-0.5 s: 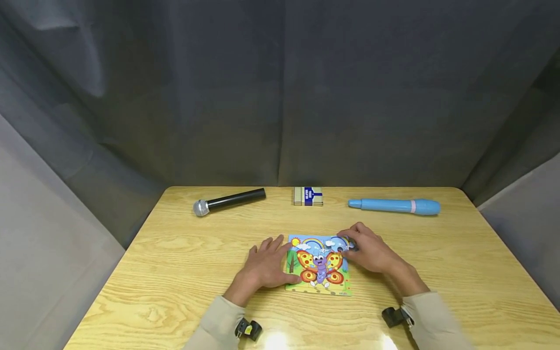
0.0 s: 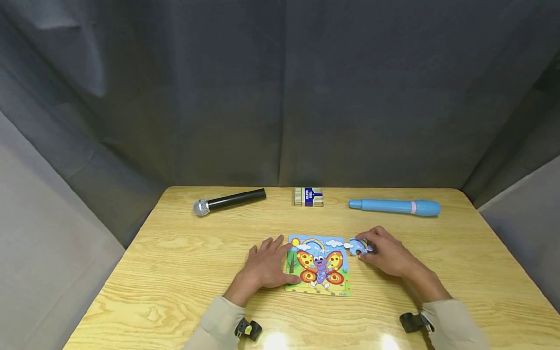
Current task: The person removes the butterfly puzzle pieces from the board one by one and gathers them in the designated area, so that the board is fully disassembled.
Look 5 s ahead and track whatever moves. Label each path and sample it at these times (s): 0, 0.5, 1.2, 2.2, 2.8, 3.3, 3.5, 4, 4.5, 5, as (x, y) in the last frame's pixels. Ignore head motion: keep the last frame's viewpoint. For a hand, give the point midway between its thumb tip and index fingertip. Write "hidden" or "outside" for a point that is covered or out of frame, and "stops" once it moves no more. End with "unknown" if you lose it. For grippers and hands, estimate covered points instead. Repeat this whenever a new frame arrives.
puzzle piece with rainbow: (357, 245) (374, 246) (384, 248) stops
right hand: (365, 245) (380, 245) (390, 246) (370, 243) (339, 249) (334, 252) (334, 254) (334, 254) (335, 248) (340, 248)

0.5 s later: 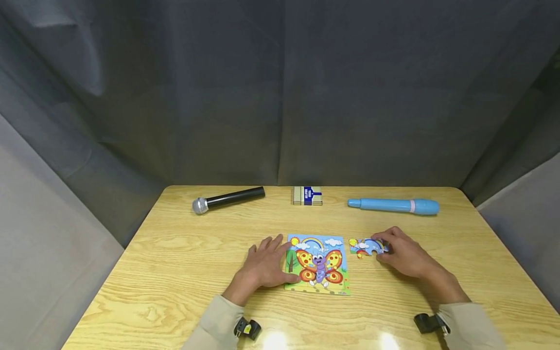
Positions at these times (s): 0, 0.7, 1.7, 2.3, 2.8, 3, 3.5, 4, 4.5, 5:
right hand: (379, 244) (389, 245) (369, 242) (338, 248) (333, 251) (333, 253) (333, 253) (334, 247) (339, 247) (344, 244)

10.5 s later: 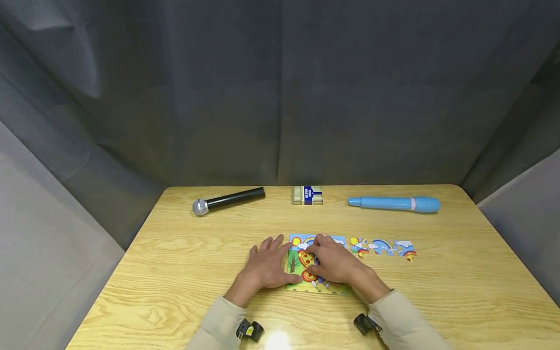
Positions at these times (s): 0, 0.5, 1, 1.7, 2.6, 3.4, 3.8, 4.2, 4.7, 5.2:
puzzle piece with tree and wing: (300, 261) (301, 260) (301, 260) (317, 253) (350, 257) (365, 263) (366, 266) stops
right hand: (313, 259) (313, 259) (312, 259) (325, 252) (358, 254) (372, 262) (374, 263) (371, 261) (358, 261) (341, 259)

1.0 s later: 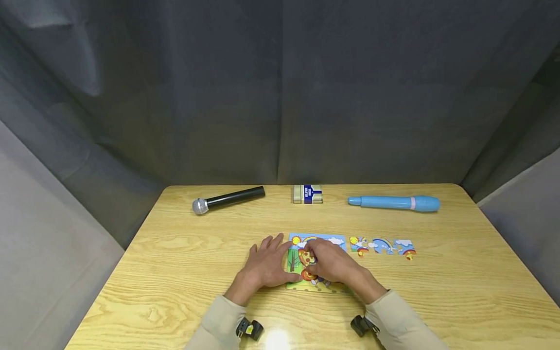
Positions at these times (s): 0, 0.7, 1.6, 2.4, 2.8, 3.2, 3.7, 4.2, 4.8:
puzzle piece with tree and wing: (301, 259) (316, 252) (350, 256) (365, 262) (366, 265) stops
right hand: (312, 258) (325, 251) (358, 253) (372, 261) (373, 262) (371, 260) (358, 260) (340, 258) (329, 259)

